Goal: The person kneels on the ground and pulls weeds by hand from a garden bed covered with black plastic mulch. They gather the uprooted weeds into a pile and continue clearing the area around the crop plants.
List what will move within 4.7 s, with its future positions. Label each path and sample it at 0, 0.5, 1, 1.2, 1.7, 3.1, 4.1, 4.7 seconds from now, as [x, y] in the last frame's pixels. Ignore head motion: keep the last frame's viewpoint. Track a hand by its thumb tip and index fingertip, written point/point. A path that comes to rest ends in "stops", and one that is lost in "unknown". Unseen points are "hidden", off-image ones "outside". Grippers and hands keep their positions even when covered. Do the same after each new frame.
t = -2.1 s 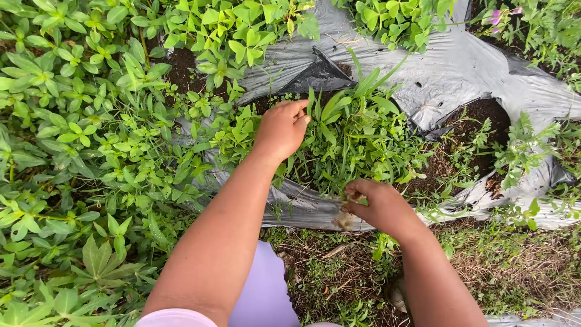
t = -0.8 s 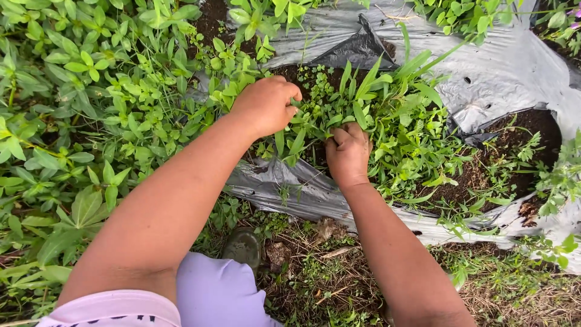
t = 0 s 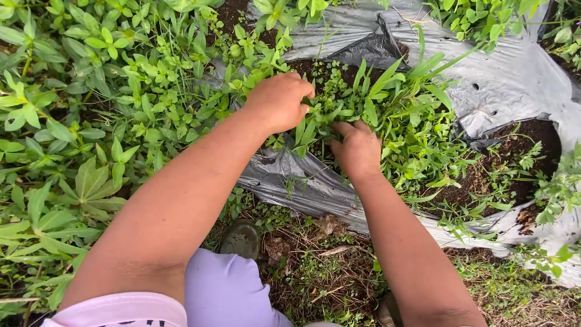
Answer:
bunch of leafy green weeds: [329, 116] [332, 117] [330, 112] [329, 113] [328, 112] [323, 97] [328, 79] [361, 69]
left hand: [306, 108]/[307, 101] [312, 109]/[316, 102] [313, 106]/[315, 101] [314, 106]/[316, 100] [312, 104]/[314, 97] [305, 92]/[306, 90] [305, 87]/[301, 96] [303, 106]/[306, 99]
right hand: [332, 143]/[334, 127] [334, 143]/[337, 132] [338, 136]/[341, 135] [339, 134]/[340, 134] [332, 138]/[341, 136] [338, 123]/[330, 105] [329, 110]/[345, 75] [352, 84]/[355, 77]

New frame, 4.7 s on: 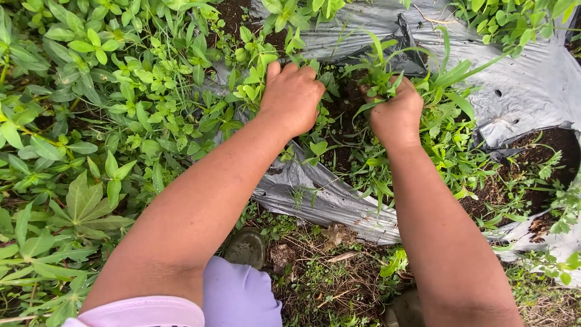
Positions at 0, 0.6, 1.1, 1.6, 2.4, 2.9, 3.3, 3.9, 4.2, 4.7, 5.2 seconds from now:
bunch of leafy green weeds: [379, 77] [333, 75] [384, 47] [310, 80] [305, 88] [345, 68] [347, 65] [325, 108] [311, 124] [319, 120] [364, 82]
left hand: [310, 112]/[314, 104] [301, 104]/[305, 97] [289, 97]/[295, 94] [289, 96]/[300, 70] [290, 101]/[296, 88] [301, 109]/[294, 92] [307, 113]/[326, 105] [284, 104]/[298, 99] [280, 102]/[296, 94] [287, 103]/[305, 86] [286, 103]/[309, 75]
right hand: [365, 89]/[369, 82] [353, 86]/[354, 78] [383, 65]/[381, 64] [330, 78]/[320, 69] [314, 86]/[309, 86] [339, 72]/[349, 60] [359, 86]/[350, 77] [350, 120]/[333, 107] [338, 126]/[328, 121] [340, 133]/[332, 115] [361, 99]/[364, 94]

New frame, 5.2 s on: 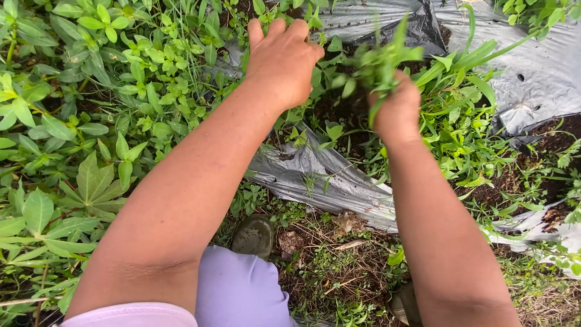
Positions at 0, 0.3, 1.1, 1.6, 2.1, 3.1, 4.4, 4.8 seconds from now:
bunch of leafy green weeds: [379, 68] [338, 111] [327, 96] [367, 74] [334, 91] [340, 108] [300, 91] [362, 53]
left hand: [299, 88]/[323, 59] [300, 87]/[322, 65] [297, 81]/[320, 61] [308, 84]/[328, 55] [307, 78]/[329, 59] [302, 80]/[310, 53] [292, 127]/[291, 118] [269, 65]/[271, 52]
right hand: [375, 85]/[379, 80] [365, 134]/[350, 115] [349, 109]/[340, 88] [374, 104]/[364, 90] [355, 115]/[343, 95] [356, 127]/[360, 115] [318, 92]/[317, 77] [355, 73]/[361, 67]

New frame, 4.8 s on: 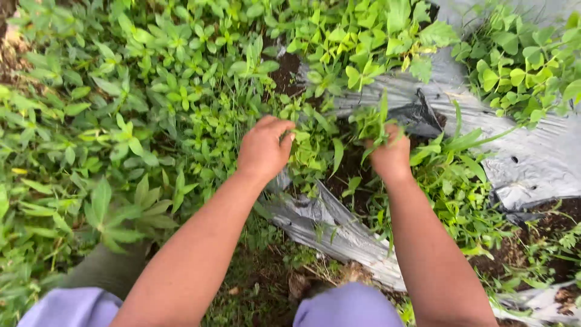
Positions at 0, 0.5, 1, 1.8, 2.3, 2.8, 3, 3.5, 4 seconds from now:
bunch of leafy green weeds: [373, 125] [321, 138] [397, 127] [308, 153] [366, 127] [344, 127] [318, 148] [306, 147] [334, 140]
left hand: [292, 137]/[295, 127] [293, 150]/[304, 133] [304, 154]/[311, 142] [298, 186]/[304, 178] [291, 154]/[294, 140] [304, 194]/[317, 180] [305, 191]/[317, 178] [303, 186]/[314, 170] [293, 176]/[294, 159]
right hand: [367, 140]/[372, 135] [324, 135]/[327, 121] [367, 144]/[368, 137] [325, 146]/[316, 141] [366, 145]/[367, 138] [347, 145]/[346, 137] [334, 149]/[329, 138] [317, 148]/[314, 141] [349, 159]/[352, 143]

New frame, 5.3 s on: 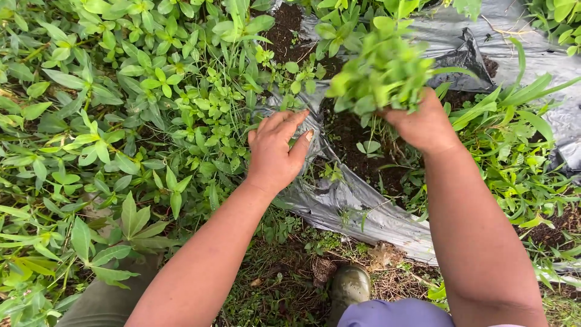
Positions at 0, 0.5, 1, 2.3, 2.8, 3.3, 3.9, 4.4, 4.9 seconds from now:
bunch of leafy green weeds: [381, 73] [316, 147] [373, 82] [323, 116] [334, 150] [348, 107] [342, 148] [356, 120] [277, 59]
left hand: [308, 136]/[306, 114] [308, 141]/[307, 121] [313, 147]/[315, 126] [319, 164]/[315, 148] [317, 165]/[316, 150] [320, 165]/[319, 146] [321, 165]/[319, 147] [302, 133]/[307, 113] [250, 174]/[258, 145]
right hand: [388, 127]/[387, 106] [335, 140]/[324, 135] [377, 115]/[376, 106] [352, 129]/[349, 125] [368, 154]/[354, 147] [377, 125]/[375, 116] [376, 154]/[368, 148] [386, 138]/[380, 130] [271, 107]/[280, 87]

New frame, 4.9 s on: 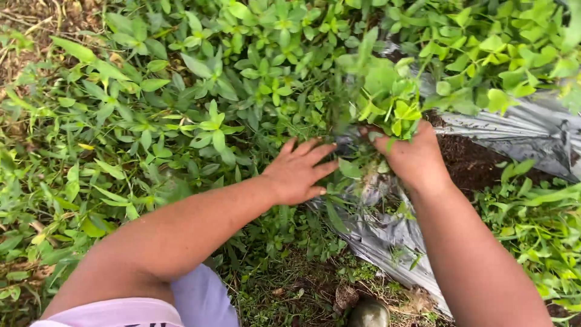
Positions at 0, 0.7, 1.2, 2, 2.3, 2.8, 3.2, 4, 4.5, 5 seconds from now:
bunch of leafy green weeds: [389, 100] [396, 191] [536, 258] hidden hidden hidden hidden hidden hidden hidden
small round-leaved weed sprig: [401, 114] [401, 114] [401, 114] [401, 114] [401, 114] [359, 108] [389, 121] [414, 127] [340, 119] [318, 103]
left hand: [325, 191]/[336, 167] [382, 212]/[390, 189] [444, 244]/[462, 201] [441, 278]/[460, 249] [395, 223]/[395, 198] [356, 149]/[349, 130] [328, 151]/[335, 135] [350, 139]/[349, 105] [299, 97]/[294, 102] [299, 93]/[296, 80]
right hand: [371, 140]/[379, 123] [418, 206]/[412, 202] [525, 287]/[539, 268] outside [482, 195]/[478, 188] [368, 121]/[373, 112] [382, 113]/[382, 109] [409, 132]/[399, 123] [350, 122]/[342, 104] [339, 109]/[326, 111]

